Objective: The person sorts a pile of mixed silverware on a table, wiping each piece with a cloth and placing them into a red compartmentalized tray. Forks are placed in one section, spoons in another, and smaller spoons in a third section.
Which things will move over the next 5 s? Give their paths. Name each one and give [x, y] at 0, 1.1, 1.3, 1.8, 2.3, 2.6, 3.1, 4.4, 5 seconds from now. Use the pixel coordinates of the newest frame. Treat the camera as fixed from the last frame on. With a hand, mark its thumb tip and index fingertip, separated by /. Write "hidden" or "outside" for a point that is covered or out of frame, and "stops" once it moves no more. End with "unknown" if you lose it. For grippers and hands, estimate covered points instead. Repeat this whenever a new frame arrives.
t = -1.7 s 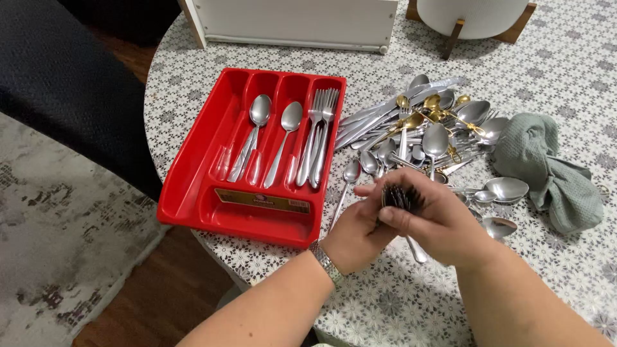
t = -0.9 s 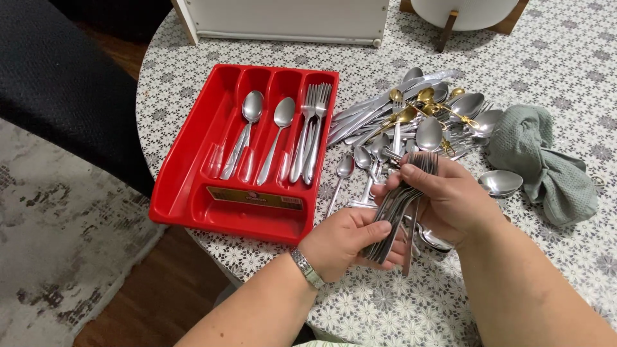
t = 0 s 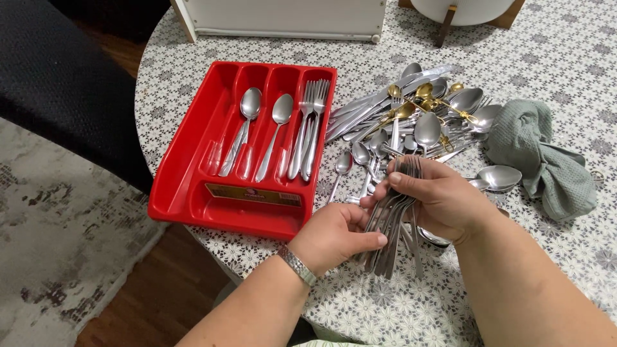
bunch of silver forks: [394, 210] [392, 209] [392, 209] [393, 211] [390, 212] [388, 211] [387, 211] [392, 212] [382, 218]
left hand: [386, 242]/[378, 239] [398, 257]/[385, 254] [392, 257]/[383, 258] [394, 227]/[402, 239] [387, 220]/[394, 229] [385, 219]/[393, 226] [381, 219]/[391, 226] [395, 218]/[412, 215] [391, 222]/[397, 224]
right hand: [393, 177]/[388, 174] [393, 172]/[393, 177] [393, 172]/[393, 177] [392, 180]/[386, 176] [393, 182]/[369, 171] [398, 197]/[372, 175] [400, 198]/[373, 172] [397, 172]/[370, 160] [400, 158]/[369, 162]

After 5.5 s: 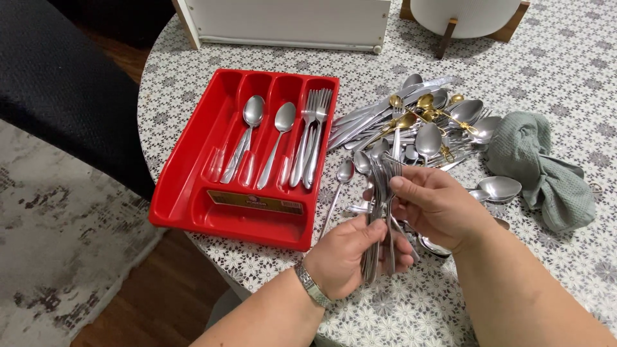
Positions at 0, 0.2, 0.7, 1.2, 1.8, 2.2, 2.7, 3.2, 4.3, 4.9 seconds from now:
bunch of silver forks: [380, 214] [377, 214] [379, 211] [386, 219] [392, 251] [370, 243] [326, 203] [339, 210] [298, 196] [295, 164]
left hand: [384, 221]/[401, 240] [381, 219]/[395, 226] [388, 223]/[387, 231] [397, 214]/[405, 226] [419, 247]/[421, 254] [384, 202]/[394, 241] [310, 169]/[352, 191] [336, 187]/[366, 211] [313, 177]/[309, 178] [290, 140]/[302, 154]
right hand: [392, 184]/[379, 186] [382, 196]/[376, 200] [370, 196]/[369, 197] [371, 189]/[362, 199] [393, 193]/[354, 206] [392, 197]/[367, 153] [358, 203]/[343, 241] [363, 219]/[344, 245] [306, 228]/[306, 244] [299, 208]/[303, 207]

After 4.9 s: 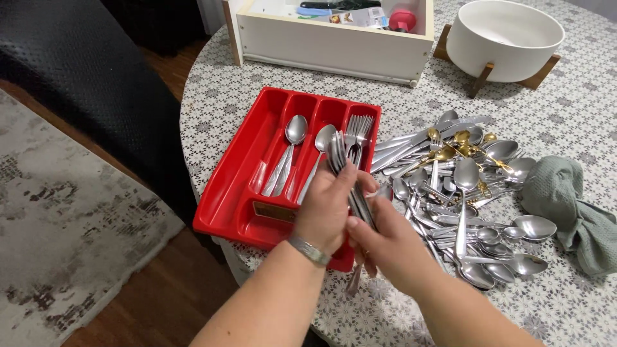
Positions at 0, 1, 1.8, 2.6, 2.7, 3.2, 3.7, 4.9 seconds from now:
bunch of silver forks: [352, 183] [357, 161] [350, 188] [343, 184] [345, 183] [344, 185] [347, 183] [331, 180]
gray-green cloth: [571, 212] [571, 212] [571, 212] [571, 212] [571, 212] [571, 212] [571, 212] [567, 195]
left hand: [355, 161]/[363, 174] [371, 153]/[359, 148] [358, 157]/[350, 160] [353, 168]/[336, 157] [347, 164]/[335, 160] [363, 166]/[344, 158] [361, 161]/[347, 151] [445, 232]/[443, 235]
right hand: [348, 224]/[351, 224] [355, 187]/[367, 182] [386, 204]/[396, 174] [382, 206]/[389, 182] [382, 207]/[388, 184] [383, 206]/[386, 185] [387, 204]/[390, 184] [578, 212]/[584, 220]

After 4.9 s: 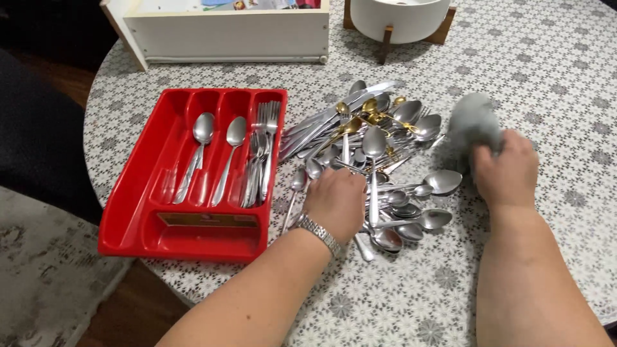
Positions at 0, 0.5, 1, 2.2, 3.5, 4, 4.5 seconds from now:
gray-green cloth: [472, 135] [508, 123] [506, 122] [459, 136] [513, 136] [498, 151] [525, 147]
large silver spoon: [373, 172] [372, 158] [356, 136] [332, 169] [233, 151] stops
large silver spoon: [413, 186] [413, 186] [413, 186] [413, 186] [413, 186] [427, 181] [422, 129]
left hand: [358, 198]/[358, 201] [354, 198]/[351, 193] [341, 160]/[336, 172] [322, 181]/[333, 180] [374, 178]/[389, 183] [391, 179]/[406, 182] [430, 152]/[423, 145]
right hand: [485, 149]/[491, 157] [509, 119]/[519, 113] [522, 118]/[516, 103] [471, 140]/[478, 116] [543, 116]/[540, 112] [578, 105]/[536, 113] [482, 125]/[470, 144]

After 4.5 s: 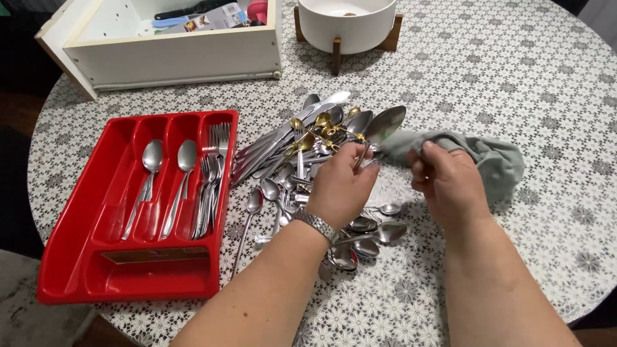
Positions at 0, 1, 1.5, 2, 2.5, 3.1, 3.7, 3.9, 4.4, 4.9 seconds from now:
gray-green cloth: [468, 159] [394, 164] [420, 173] [417, 169] [415, 174] [409, 187] [430, 179] [428, 181] [434, 174] [456, 173]
large silver spoon: [364, 150] [276, 133] [327, 158] [352, 199] [393, 186] [389, 192] [173, 169] [177, 182] [180, 187] [180, 187]
left hand: [378, 171]/[372, 164] [286, 130]/[297, 134] [335, 148]/[346, 154] [365, 185]/[374, 186] [386, 197]/[398, 201] [385, 202]/[379, 212] [170, 186]/[177, 186] [172, 198]/[178, 196] [182, 183]/[181, 187] [246, 231]/[245, 229]
right hand: [425, 141]/[416, 160] [425, 195]/[415, 170] [387, 188]/[375, 172] [446, 137]/[416, 133] [412, 140]/[426, 133] [401, 150]/[413, 147] [453, 135]/[454, 150] [450, 137]/[450, 146] [473, 128]/[467, 138] [518, 130]/[499, 128]

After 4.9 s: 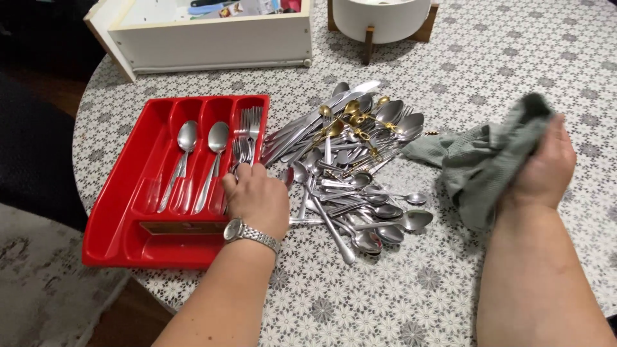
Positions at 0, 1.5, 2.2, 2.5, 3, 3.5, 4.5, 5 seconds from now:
gray-green cloth: [487, 159] [435, 165] [428, 177] [442, 180] [446, 178] [442, 177] [434, 179] [434, 184]
small silver teaspoon: [399, 197] [382, 169] [391, 167] [287, 172] [205, 238] [207, 241] [211, 246] [211, 246]
left hand: [274, 202]/[273, 201] [366, 176]/[362, 181] [381, 176]/[392, 177] [296, 181]/[304, 184] [204, 234]/[214, 239] [216, 237]/[221, 235] [341, 206]/[348, 201] [359, 193]/[349, 196]
right hand: [558, 116]/[537, 114] [443, 113]/[434, 125] [397, 151]/[398, 165] [454, 123]/[453, 133] [463, 120]/[465, 136] [462, 118]/[461, 132] [448, 124]/[443, 134] [426, 137]/[422, 147]

